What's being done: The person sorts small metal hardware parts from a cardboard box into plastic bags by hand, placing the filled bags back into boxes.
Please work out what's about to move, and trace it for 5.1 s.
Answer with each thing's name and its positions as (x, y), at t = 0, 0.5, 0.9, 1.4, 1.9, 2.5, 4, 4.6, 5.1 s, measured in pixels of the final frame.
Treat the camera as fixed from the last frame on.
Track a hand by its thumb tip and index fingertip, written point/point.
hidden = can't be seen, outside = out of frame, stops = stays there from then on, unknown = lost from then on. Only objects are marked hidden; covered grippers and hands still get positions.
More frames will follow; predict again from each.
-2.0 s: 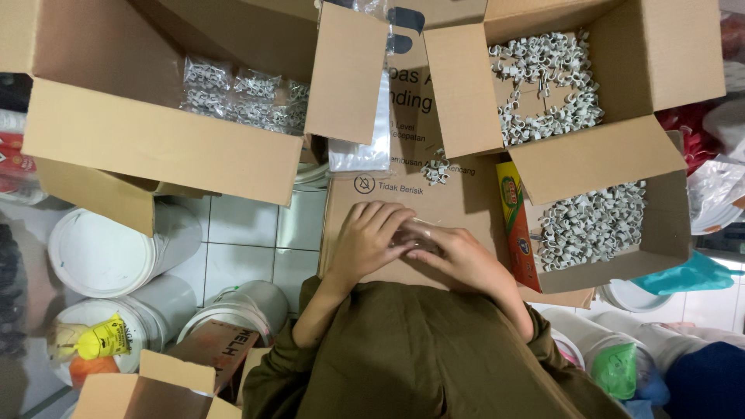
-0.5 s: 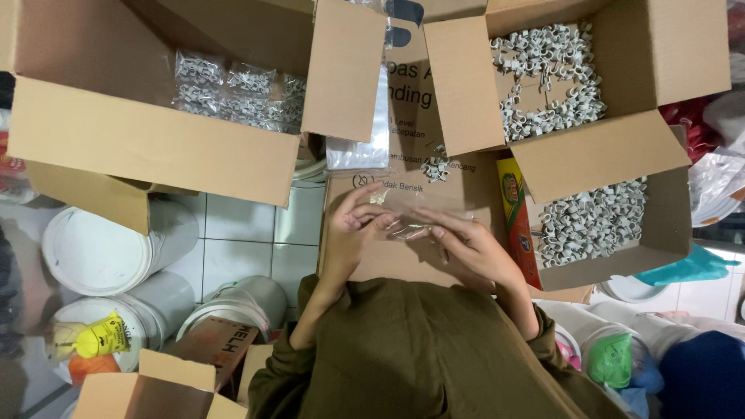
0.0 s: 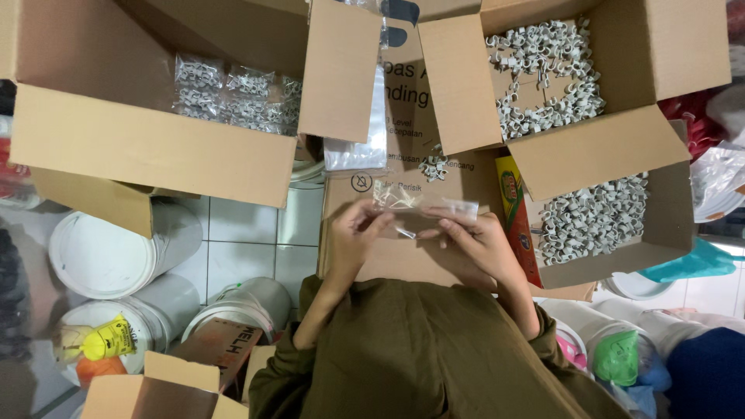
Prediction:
small clear plastic bag: (419, 209) (415, 236) (418, 229) (413, 227) (403, 229) (397, 233) (392, 230) (403, 228) (396, 233)
pinch of white cable clips: hidden hidden hidden hidden hidden hidden (440, 195) (407, 225) hidden
left hand: (393, 218)/(383, 200) (433, 240)/(426, 201) (419, 235)/(412, 203) (426, 227)/(409, 203) (412, 236)/(396, 201) (410, 230)/(392, 206) (411, 229)/(393, 201) (420, 241)/(404, 203) (417, 233)/(402, 204)
right hand: (442, 224)/(427, 211) (421, 247)/(420, 231) (421, 263)/(414, 237) (428, 234)/(426, 201) (431, 265)/(423, 235) (430, 187)/(445, 163) (440, 203)/(439, 184) (424, 239)/(426, 226) (432, 191)/(434, 169)

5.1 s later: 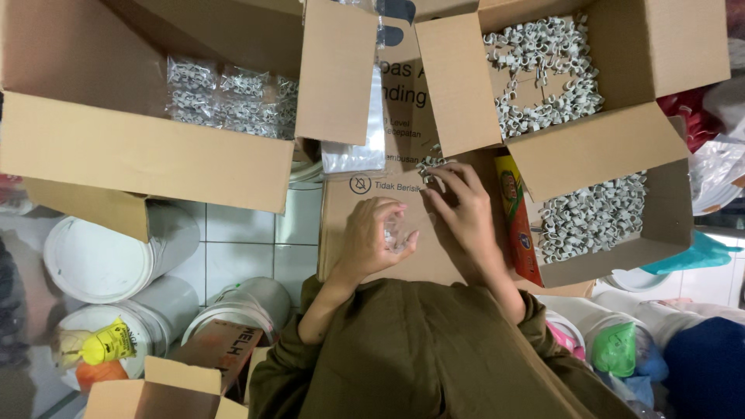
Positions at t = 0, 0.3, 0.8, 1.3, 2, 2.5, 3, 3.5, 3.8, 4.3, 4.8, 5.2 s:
pinch of white cable clips: hidden (436, 187) (443, 198) (436, 220) hidden hidden hidden hidden hidden hidden hidden hidden
pinch of white cable clips: hidden hidden (431, 178) (431, 178) (431, 178) (437, 183) (438, 193) (418, 218) (420, 219) (417, 217) hidden hidden
right hand: (431, 190)/(433, 169) (431, 193)/(437, 179) (441, 204)/(445, 192) (438, 229)/(442, 217) (437, 189)/(442, 169) (430, 185)/(435, 161) (437, 205)/(439, 195) (422, 232)/(425, 221) (423, 237)/(426, 224) (424, 235)/(428, 223) (431, 234)/(428, 221) (436, 175)/(439, 153)

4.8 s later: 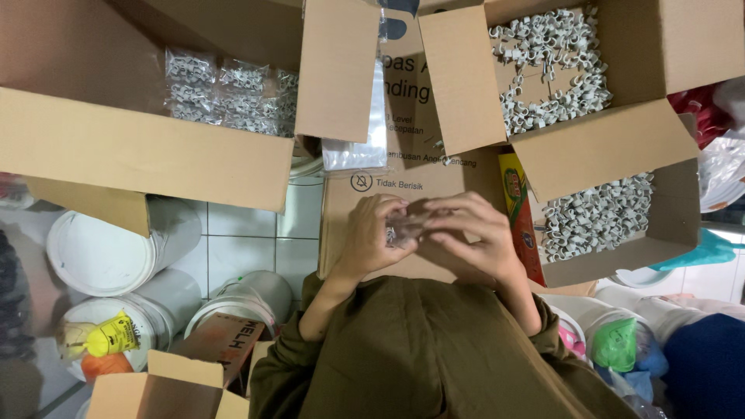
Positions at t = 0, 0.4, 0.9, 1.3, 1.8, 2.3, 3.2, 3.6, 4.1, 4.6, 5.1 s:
pinch of white cable clips: (447, 159) (446, 166) (445, 173) (440, 183) (430, 224) hidden hidden hidden hidden hidden hidden
handful of white cable clips: hidden hidden hidden hidden hidden hidden (503, 108) (492, 125) (589, 117) (477, 231) (436, 172)
right hand: (436, 234)/(432, 220) (441, 173)/(444, 151) (441, 180)/(445, 162) (438, 191)/(439, 177) (431, 230)/(436, 216) (430, 245)/(434, 228) (494, 156)/(485, 96) (482, 142)/(468, 117) (562, 104)/(579, 100) (469, 212)/(478, 206) (420, 176)/(429, 152)

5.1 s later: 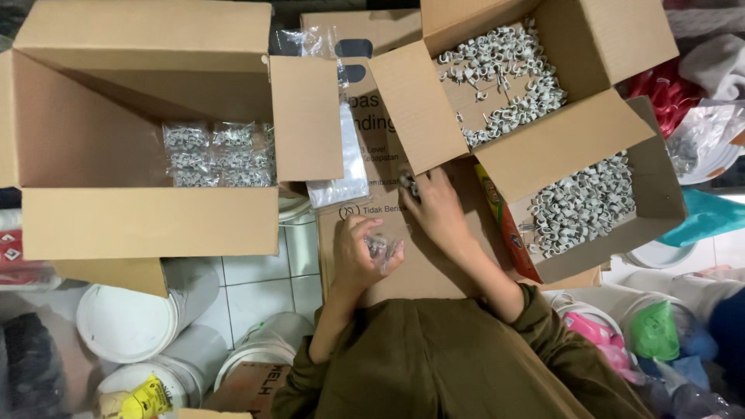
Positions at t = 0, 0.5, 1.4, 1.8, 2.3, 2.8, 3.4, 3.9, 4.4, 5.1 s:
handful of white cable clips: (411, 185) (394, 179) stops
pinch of white cable clips: hidden hidden (421, 226) (399, 241) hidden hidden hidden hidden hidden hidden
pinch of white cable clips: hidden hidden hidden hidden hidden (427, 208) (412, 241) hidden hidden hidden
pinch of white cable clips: hidden hidden hidden hidden hidden hidden hidden hidden (412, 203) (429, 210)
right hand: (403, 191)/(406, 168) (422, 215)/(428, 191) (425, 237)/(426, 224) (413, 247)/(408, 234) (436, 208)/(436, 190) (422, 213)/(423, 201) (411, 251)/(415, 237) (417, 213)/(419, 187) (411, 209)/(414, 194) (430, 215)/(422, 208)

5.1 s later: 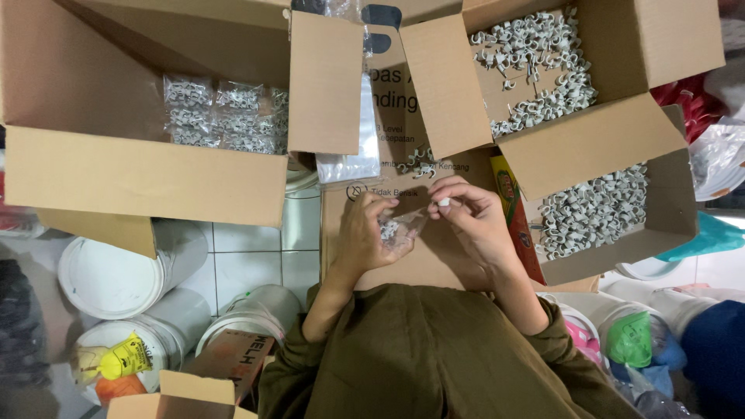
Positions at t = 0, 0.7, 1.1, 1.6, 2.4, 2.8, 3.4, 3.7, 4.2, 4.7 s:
small clear plastic bag: (396, 230) (393, 231) (392, 230) (394, 231) (393, 230) (392, 229) (391, 229) (392, 226) (389, 221) (408, 194)
pinch of white cable clips: (443, 201) (410, 225) hidden hidden hidden hidden hidden hidden hidden hidden
left hand: (412, 235)/(392, 200) (413, 239)/(390, 200) (414, 236)/(389, 199) (414, 233)/(390, 198) (414, 233)/(388, 201) (414, 235)/(389, 202) (415, 235)/(389, 200) (413, 233)/(389, 200) (406, 241)/(371, 193) (416, 227)/(401, 178)
right hand: (443, 206)/(437, 199) (421, 233)/(418, 222) (419, 239)/(412, 224) (424, 245)/(419, 227) (416, 181)/(422, 170) (419, 178)/(426, 160) (437, 173)/(440, 159) (434, 196)/(437, 186) (415, 243)/(420, 205) (426, 197)/(416, 188)

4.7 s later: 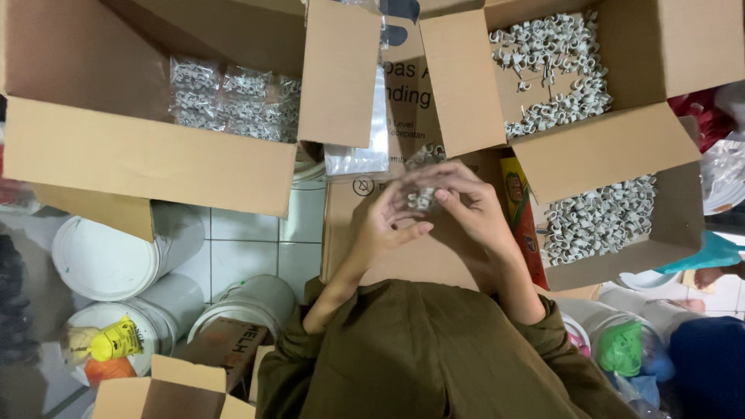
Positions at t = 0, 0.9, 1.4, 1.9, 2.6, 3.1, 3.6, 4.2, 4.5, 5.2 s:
small clear plastic bag: (419, 192) (409, 188) (409, 190) (407, 193) (409, 197) (408, 195) (406, 195) (412, 205) (413, 222) (409, 221)
left hand: (426, 226)/(413, 175) (414, 210)/(405, 184) (406, 200)/(409, 193) (391, 190)/(405, 186) (410, 202)/(412, 185) (408, 203)/(409, 188) (395, 192)/(408, 185) (398, 199)/(410, 192) (396, 231)/(404, 223) (392, 239)/(394, 228)
right hand: (438, 196)/(428, 186) (426, 198)/(425, 184) (425, 193)/(420, 182) (427, 201)/(421, 185) (423, 208)/(425, 191) (429, 199)/(428, 181) (434, 198)/(431, 183) (429, 207)/(426, 201) (439, 226)/(434, 218) (433, 237)/(433, 226)

